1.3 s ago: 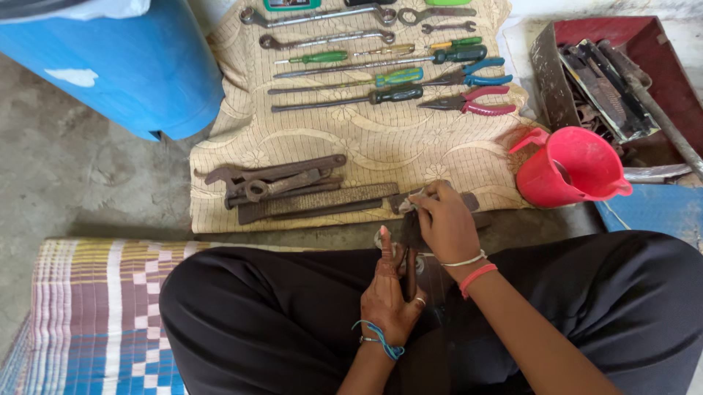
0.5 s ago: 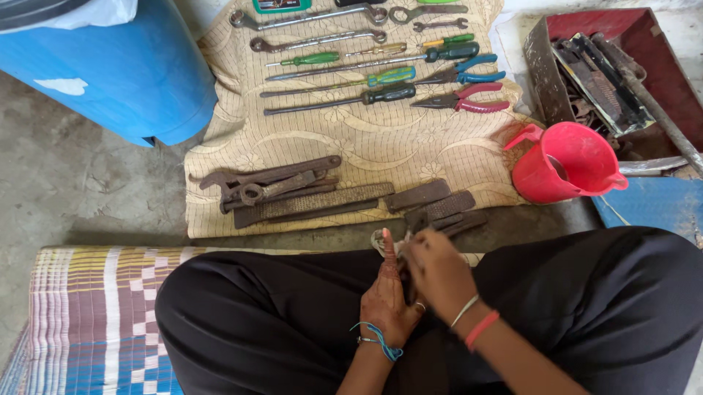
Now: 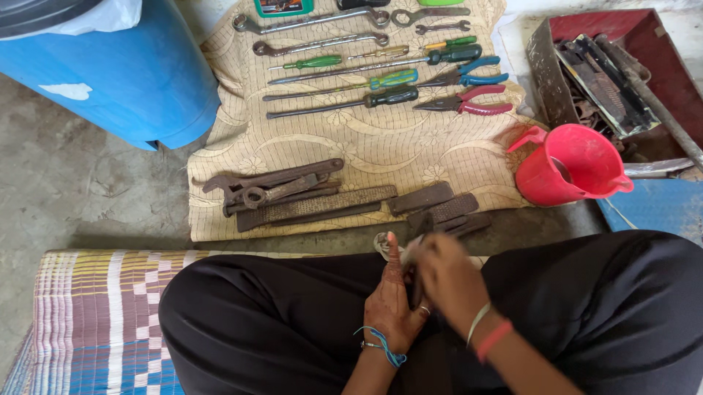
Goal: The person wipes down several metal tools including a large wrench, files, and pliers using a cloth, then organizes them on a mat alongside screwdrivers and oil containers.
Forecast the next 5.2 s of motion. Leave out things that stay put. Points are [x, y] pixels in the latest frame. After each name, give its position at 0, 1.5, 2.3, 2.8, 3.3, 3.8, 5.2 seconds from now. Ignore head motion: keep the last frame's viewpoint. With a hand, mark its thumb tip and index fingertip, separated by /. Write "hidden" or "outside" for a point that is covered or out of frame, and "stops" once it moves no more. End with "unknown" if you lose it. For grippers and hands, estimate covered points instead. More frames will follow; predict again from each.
rusty brown-handled pliers: [415, 263] [414, 250] [405, 263] [405, 257] [405, 257] [401, 270] [421, 267]
white and teal patterned cloth: [411, 252] [425, 214] [401, 259] [398, 207] [406, 207] [417, 219] [428, 229]
left hand: [428, 308]/[384, 238] [425, 295]/[379, 233] [410, 283]/[373, 240] [424, 299]/[372, 233] [425, 294]/[361, 232] [395, 271]/[420, 259] [445, 294]/[394, 242]
right hand: [418, 260]/[414, 250] [436, 210]/[417, 212] [407, 277]/[405, 246] [409, 209]/[404, 183] [412, 212]/[409, 185] [417, 235]/[408, 212] [419, 242]/[415, 226]

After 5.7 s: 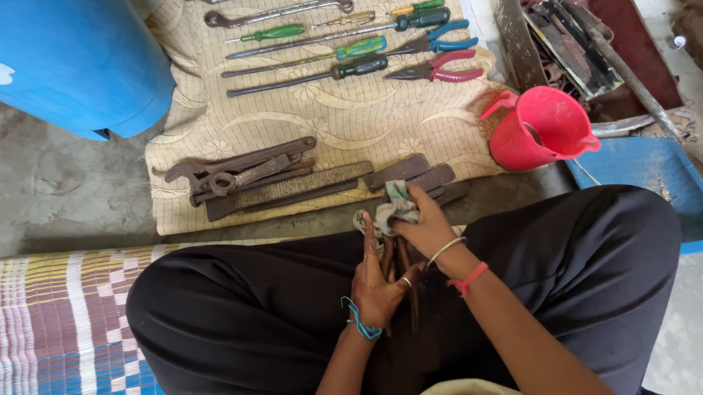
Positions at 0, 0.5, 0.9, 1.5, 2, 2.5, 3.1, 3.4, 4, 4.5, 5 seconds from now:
rusty brown-handled pliers: [395, 250] [391, 253] [401, 244] [401, 240] [403, 241] [401, 243] [405, 242] [402, 244] [396, 240] [384, 265] [374, 269]
white and teal patterned cloth: [397, 206] [392, 224] [412, 190] [417, 188] [419, 187] [414, 190] [415, 179] [399, 218] [408, 267] [403, 238] [379, 248]
left hand: [421, 268]/[358, 215] [413, 264]/[352, 210] [423, 268]/[363, 210] [423, 266]/[368, 209] [423, 266]/[366, 210] [418, 269]/[366, 207] [424, 269]/[368, 217] [420, 267]/[365, 215] [384, 256]/[371, 220] [344, 220]/[368, 230] [338, 220]/[369, 221]
right hand: [393, 225]/[402, 186] [394, 243]/[396, 203] [406, 198]/[395, 195] [412, 193]/[400, 200] [413, 185]/[400, 202] [405, 187]/[394, 199] [408, 176]/[416, 192] [395, 224]/[403, 195] [399, 268]/[391, 245] [403, 251]/[393, 255] [374, 257]/[371, 236]

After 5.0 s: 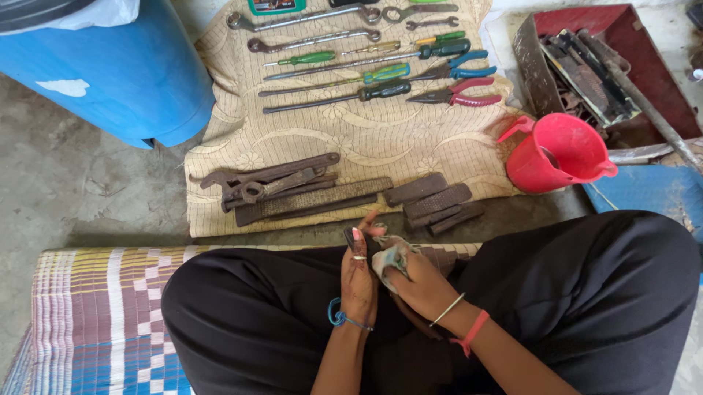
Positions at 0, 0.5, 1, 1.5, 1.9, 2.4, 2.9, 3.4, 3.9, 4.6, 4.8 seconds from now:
rusty brown-handled pliers: [387, 280] [373, 265] [376, 255] [375, 218] [417, 174] [436, 155] [442, 147] [440, 153] [452, 147] stops
white and teal patterned cloth: [391, 261] [453, 280] [387, 242] [439, 264] [460, 272] [460, 272] [460, 272] [460, 272] [460, 272] [418, 290] [419, 293]
small gray rag: [384, 237] [384, 237] [384, 237] [384, 237] [384, 237] [384, 237] [384, 237] [384, 237] [384, 237] [479, 209] [457, 150]
left hand: [355, 231]/[383, 233] [308, 227]/[325, 235] [327, 215]/[343, 223] [321, 182]/[336, 192] [363, 146]/[367, 150] [380, 153]/[385, 152] [409, 147]/[402, 157] [423, 180]/[398, 168] [398, 190]/[392, 180] [411, 287]/[409, 280] [412, 293]/[410, 285]
right hand: [387, 268]/[384, 248] [457, 289]/[438, 275] [379, 255]/[393, 234] [439, 272]/[446, 250] [450, 202]/[458, 159] [464, 170]/[456, 136] [470, 153]/[456, 128] [477, 149]/[462, 127] [446, 202]/[444, 195] [463, 185]/[462, 204] [439, 168]/[445, 165]

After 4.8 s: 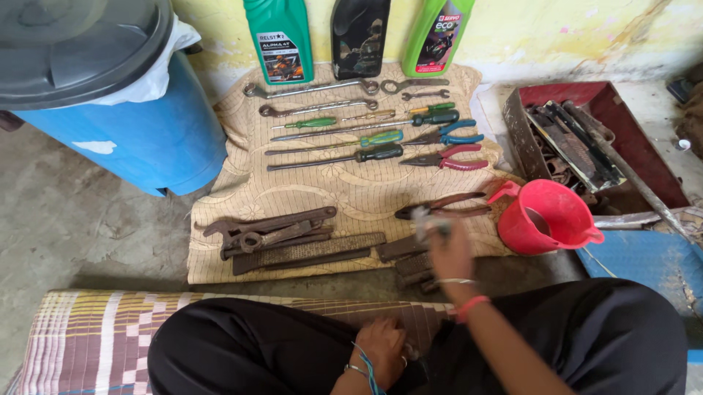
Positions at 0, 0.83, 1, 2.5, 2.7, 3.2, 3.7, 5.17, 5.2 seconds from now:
white and teal patterned cloth: [409, 351] [438, 339] stops
small gray rag: [428, 224] [412, 266] [424, 248] [428, 249] [428, 246] [419, 253] [392, 264] [391, 244] [390, 244]
short flat rusty chisel: [402, 248] [402, 248] [402, 248] [408, 257] [405, 256] [405, 258] [416, 259] [420, 251] [419, 250]
left hand: [402, 350]/[401, 342] [395, 259]/[405, 251] [387, 262]/[380, 240] [384, 271]/[380, 248] [386, 268]/[380, 246] [386, 271]/[381, 249] [381, 273]/[377, 248] [385, 268]/[381, 244] [384, 266]/[381, 242]
right hand: [427, 229]/[433, 226] [420, 279]/[415, 258] [437, 252]/[432, 241] [430, 246]/[432, 249] [425, 252]/[423, 247] [420, 253]/[421, 253] [391, 264]/[390, 256] [393, 251]/[393, 244] [392, 253]/[391, 246]

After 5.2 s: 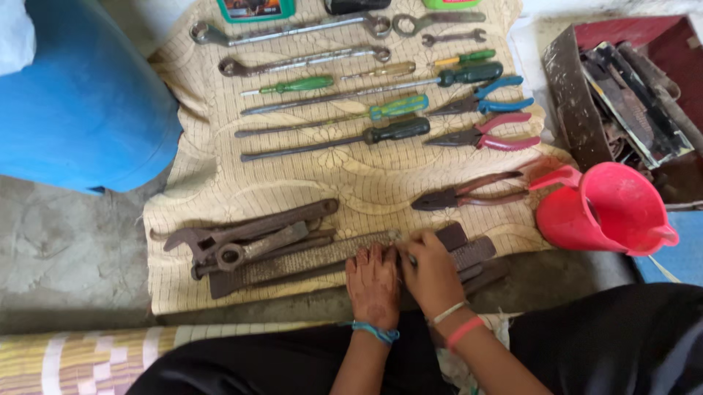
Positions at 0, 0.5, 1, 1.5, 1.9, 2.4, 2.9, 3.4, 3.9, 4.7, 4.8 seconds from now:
small gray rag: [400, 241] [476, 231] [457, 263] [422, 260] [461, 241] [430, 233] [424, 232] [422, 237] [421, 290] [441, 304] [445, 296]
short flat rusty chisel: [433, 244] [432, 253] [417, 267] [413, 262] [418, 265] [406, 261] [405, 260] [406, 263] [415, 257] [425, 262] [418, 263]
left hand: [393, 269]/[390, 241] [409, 277]/[395, 249] [414, 293]/[397, 271] [408, 294]/[390, 274] [416, 297]/[401, 271] [397, 277]/[398, 275] [383, 274]/[395, 274] [385, 270]/[399, 277] [389, 271]/[396, 271] [410, 288]/[408, 282] [408, 277]/[416, 287]
right hand: [405, 259]/[404, 249] [490, 237]/[489, 228] [462, 264]/[461, 248] [436, 282]/[414, 266] [460, 239]/[454, 226] [431, 241]/[423, 228] [432, 241]/[423, 231] [424, 240]/[418, 232] [423, 294]/[417, 282] [440, 306]/[429, 295] [453, 293]/[441, 281]

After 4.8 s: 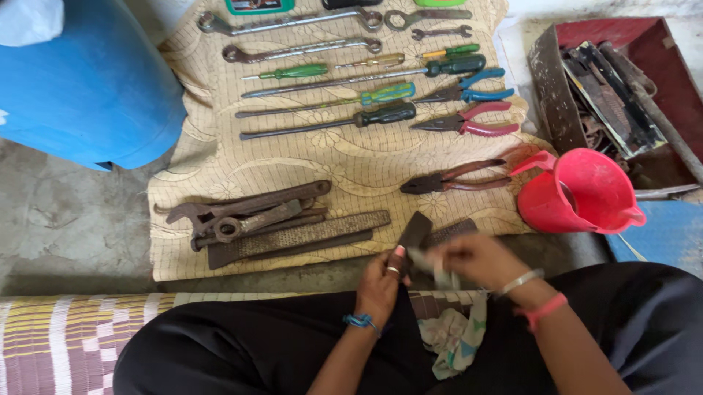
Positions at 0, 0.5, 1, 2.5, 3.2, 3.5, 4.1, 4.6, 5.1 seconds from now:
small gray rag: [435, 269] [428, 220] [437, 215] [423, 243] [394, 267] [421, 227] [434, 224] [434, 218] [429, 227]
short flat rusty chisel: [411, 238] [409, 245] [408, 241] [407, 244] [406, 243] [401, 247] stops
left hand: [400, 250]/[408, 262] [403, 261]/[399, 236] [415, 266]/[394, 234] [408, 260]/[394, 237] [374, 256]/[390, 265] [377, 253]/[389, 253] [376, 247]/[385, 256] [373, 250]/[383, 258] [373, 253]/[384, 249]
right hand: [443, 266]/[432, 255] [441, 225]/[435, 213] [433, 216]/[439, 212] [424, 245]/[428, 241] [393, 265]/[394, 260] [419, 226]/[422, 224] [432, 223]/[437, 221] [429, 218]/[431, 217] [423, 224]/[426, 225]

